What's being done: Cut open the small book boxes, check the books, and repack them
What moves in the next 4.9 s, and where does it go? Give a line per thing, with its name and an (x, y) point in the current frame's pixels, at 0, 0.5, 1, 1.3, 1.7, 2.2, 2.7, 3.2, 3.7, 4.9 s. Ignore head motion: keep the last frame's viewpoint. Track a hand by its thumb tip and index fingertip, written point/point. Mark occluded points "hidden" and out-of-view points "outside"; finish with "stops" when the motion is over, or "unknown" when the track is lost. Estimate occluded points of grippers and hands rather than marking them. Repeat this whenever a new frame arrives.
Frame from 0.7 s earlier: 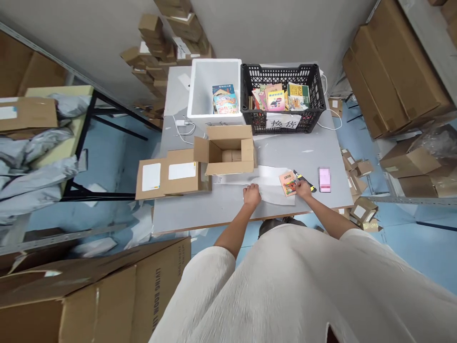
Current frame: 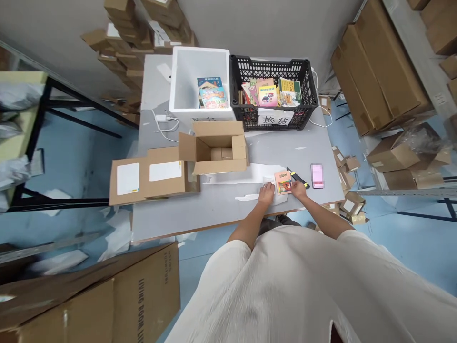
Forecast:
white wrapping paper: (278, 196) (272, 187) (246, 167) (219, 155) (223, 155) (215, 153) stops
left hand: (271, 194)/(274, 188) (268, 186)/(272, 181) (245, 166)/(249, 158) (222, 159)/(225, 155) (217, 155)/(217, 150) (237, 156)/(243, 150) (275, 188)/(278, 181) (278, 197)/(280, 188) (284, 190)/(280, 180) (274, 195)/(273, 185)
right hand: (293, 186)/(291, 186) (276, 188)/(272, 178) (252, 160)/(247, 157) (231, 161)/(228, 156) (248, 161)/(244, 156) (270, 166)/(268, 162) (289, 185)/(287, 184) (286, 187)/(285, 187) (286, 178)/(282, 184) (279, 190)/(278, 188)

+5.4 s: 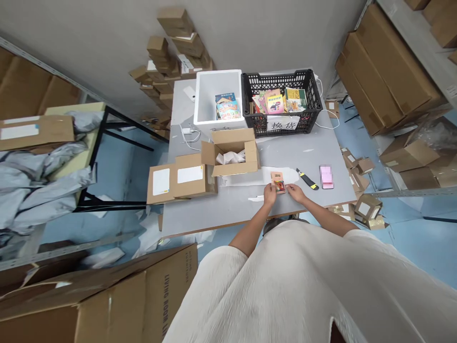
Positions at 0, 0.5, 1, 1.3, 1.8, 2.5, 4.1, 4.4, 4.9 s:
small orange picture book: (278, 182) (273, 184) (277, 185) (278, 175) (281, 139) (273, 103) stops
open small cardboard box: (233, 154) (233, 154) (233, 154) (233, 154) (233, 154) (233, 154) (244, 156) stops
left hand: (274, 184)/(273, 183) (273, 191)/(269, 188) (278, 191)/(275, 190) (278, 183)/(276, 180) (275, 154)/(274, 148) (271, 131)/(269, 125) (220, 179)/(220, 158) (224, 172)/(219, 155) (224, 167)/(213, 152)
right hand: (286, 187)/(283, 188) (280, 191)/(277, 189) (285, 192)/(284, 190) (283, 183)/(286, 183) (286, 149)/(288, 148) (280, 122)/(282, 120) (261, 158)/(260, 156) (261, 160)/(260, 156) (258, 165)/(259, 157)

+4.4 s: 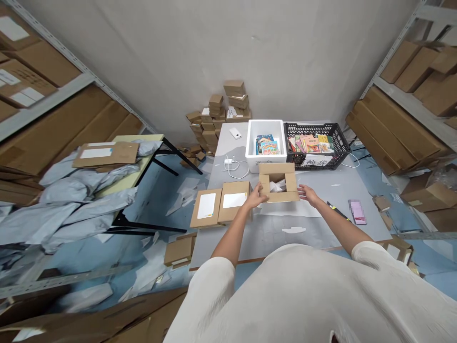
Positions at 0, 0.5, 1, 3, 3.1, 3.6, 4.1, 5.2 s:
open small cardboard box: (278, 184) (278, 183) (282, 184) (193, 250) (193, 250) (193, 250) (193, 250) hidden
taped cardboard box with white label: (234, 201) (234, 201) (234, 201) (240, 201) (240, 201) (243, 201) (263, 199) (296, 202)
left hand: (267, 198)/(262, 182) (267, 193)/(257, 180) (267, 193)/(265, 193) unknown
right hand: (300, 189)/(298, 185) (298, 193)/(296, 186) (300, 192)/(298, 191) (222, 213)/(222, 208) (231, 210)/(231, 205) (249, 216)/(250, 212) (272, 209)/(272, 206) (313, 213)/(313, 213)

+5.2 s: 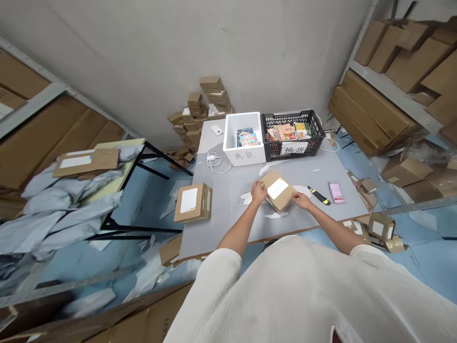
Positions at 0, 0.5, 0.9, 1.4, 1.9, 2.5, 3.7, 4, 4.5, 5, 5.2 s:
taped cardboard box with white label: (277, 191) (284, 194) (284, 193) (284, 192) (285, 193) (288, 207) (285, 195) (286, 185) (286, 187) (278, 185) (267, 184)
left hand: (264, 190)/(264, 183) (267, 191)/(264, 186) (267, 184)/(261, 183) (268, 193)/(263, 192) (269, 197)/(266, 190) (269, 205)/(266, 204) (271, 187)/(264, 184) (270, 182)/(264, 181) (270, 191)/(267, 188) (267, 186)/(266, 182) (269, 186)/(262, 178)

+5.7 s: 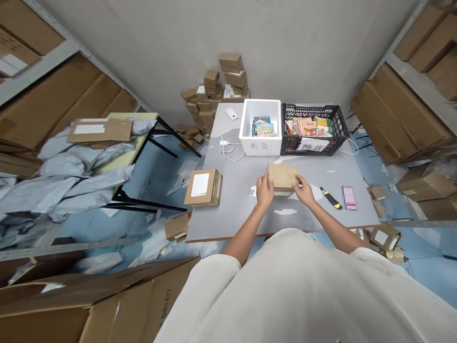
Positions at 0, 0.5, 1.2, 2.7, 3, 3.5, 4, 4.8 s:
taped cardboard box with white label: (283, 178) (302, 179) (283, 176) (296, 184) stops
black and yellow utility knife: (331, 198) (331, 198) (331, 198) (331, 198) (328, 193) (325, 194) (334, 188) (297, 180)
left hand: (271, 181)/(269, 171) (294, 184)/(291, 174) (296, 183)/(288, 173) (291, 196)/(295, 187) (292, 197)/(294, 187) (291, 196)/(292, 187) (290, 196)/(293, 187) (286, 198)/(291, 189)
right hand: (293, 184)/(294, 175) (312, 183)/(315, 176) (298, 182)/(292, 177) (314, 199)/(311, 190) (329, 199)/(326, 195) (328, 202)/(326, 197) (333, 186)/(332, 185) (297, 184)/(293, 181)

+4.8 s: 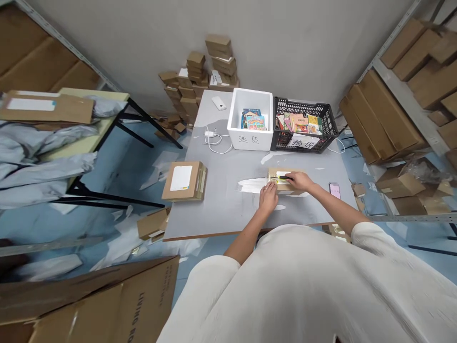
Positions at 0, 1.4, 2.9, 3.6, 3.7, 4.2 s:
black and yellow utility knife: (287, 177) (293, 176) (319, 182) (312, 178) (313, 179) (319, 193)
left hand: (275, 195)/(280, 185) (274, 194)/(278, 184) (292, 190)/(293, 179) stops
right hand: (286, 180)/(283, 178) (296, 178)/(292, 177) (320, 184)/(315, 184) (313, 179)/(310, 180) (312, 181)/(311, 184) (315, 192)/(315, 197)

